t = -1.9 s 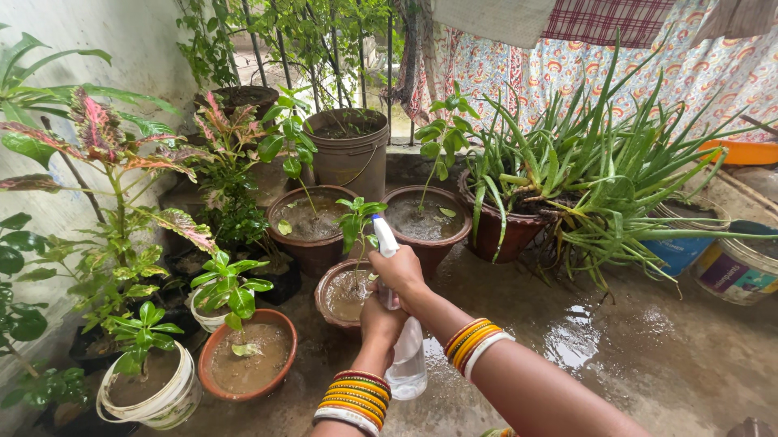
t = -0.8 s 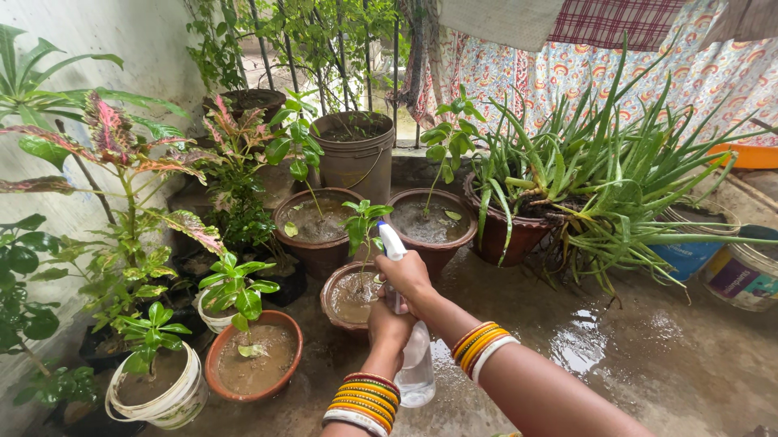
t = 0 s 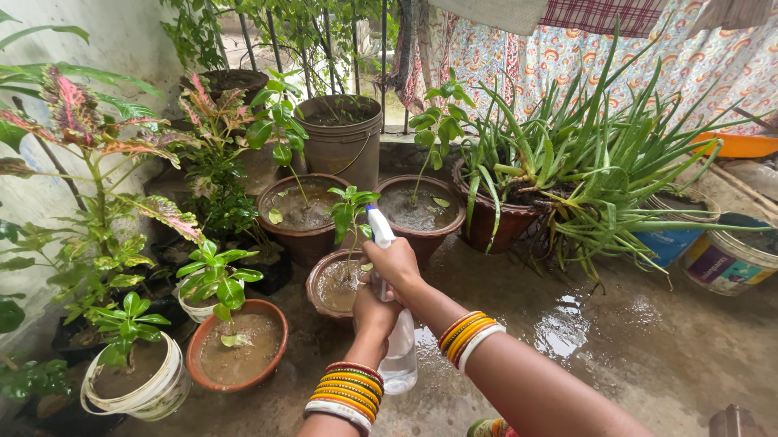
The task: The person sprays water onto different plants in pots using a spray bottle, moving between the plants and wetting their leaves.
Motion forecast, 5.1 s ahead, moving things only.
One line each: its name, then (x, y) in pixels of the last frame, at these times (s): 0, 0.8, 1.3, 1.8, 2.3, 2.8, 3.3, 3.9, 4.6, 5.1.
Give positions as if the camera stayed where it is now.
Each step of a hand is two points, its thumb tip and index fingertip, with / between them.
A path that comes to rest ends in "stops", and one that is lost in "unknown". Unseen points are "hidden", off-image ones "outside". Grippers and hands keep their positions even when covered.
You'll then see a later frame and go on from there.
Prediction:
clear spray bottle with white and blue nozzle: (393, 311) (392, 313) (395, 313) (392, 311) (392, 310) (391, 310) (412, 315) (420, 317) (404, 297) (405, 297)
left hand: (405, 300)/(391, 284) (403, 299)/(388, 289) (404, 299)/(387, 283) (406, 297)/(384, 280) (404, 296)/(390, 286) (407, 297)/(390, 286) (412, 287)/(416, 290) (382, 260)/(415, 268) (363, 249)/(402, 258) (365, 249)/(399, 266)
right hand: (369, 247)/(368, 255) (371, 249)/(370, 257) (369, 249)/(370, 260) (368, 248)/(370, 255) (368, 248)/(368, 254) (367, 247)/(369, 253) (380, 251)/(380, 255) (386, 252)/(389, 260) (379, 234)/(379, 245) (383, 235)/(385, 245)

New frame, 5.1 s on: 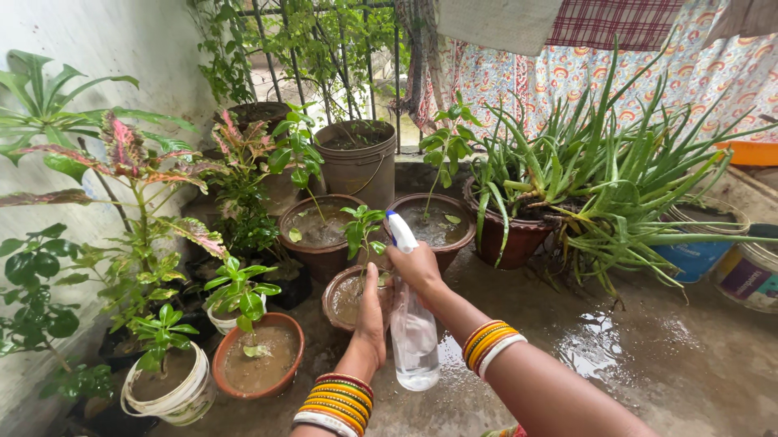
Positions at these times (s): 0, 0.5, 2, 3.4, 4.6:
left hand: (371, 263)/(405, 280) (379, 260)/(415, 268) (356, 269)/(392, 272) (360, 268)/(396, 272) (363, 266)/(399, 273)
right hand: (390, 250)/(392, 260) (394, 243)/(395, 252) (375, 259)/(376, 265) (381, 257)/(382, 263) (382, 256)/(383, 264)

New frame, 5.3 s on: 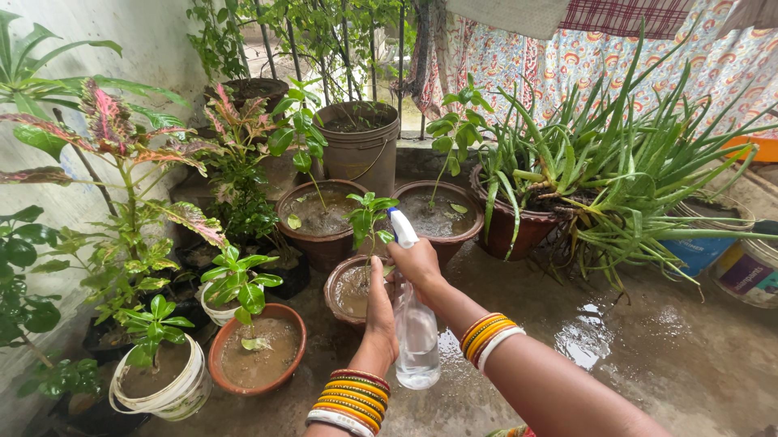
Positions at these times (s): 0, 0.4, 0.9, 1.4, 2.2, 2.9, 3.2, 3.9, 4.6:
left hand: (372, 258)/(407, 265) (374, 257)/(409, 269) (374, 259)/(408, 268) (372, 258)/(412, 269) (369, 259)/(403, 263) (367, 258)/(404, 266) (368, 258)/(407, 263) (391, 300)/(389, 289) (426, 322)/(411, 293)

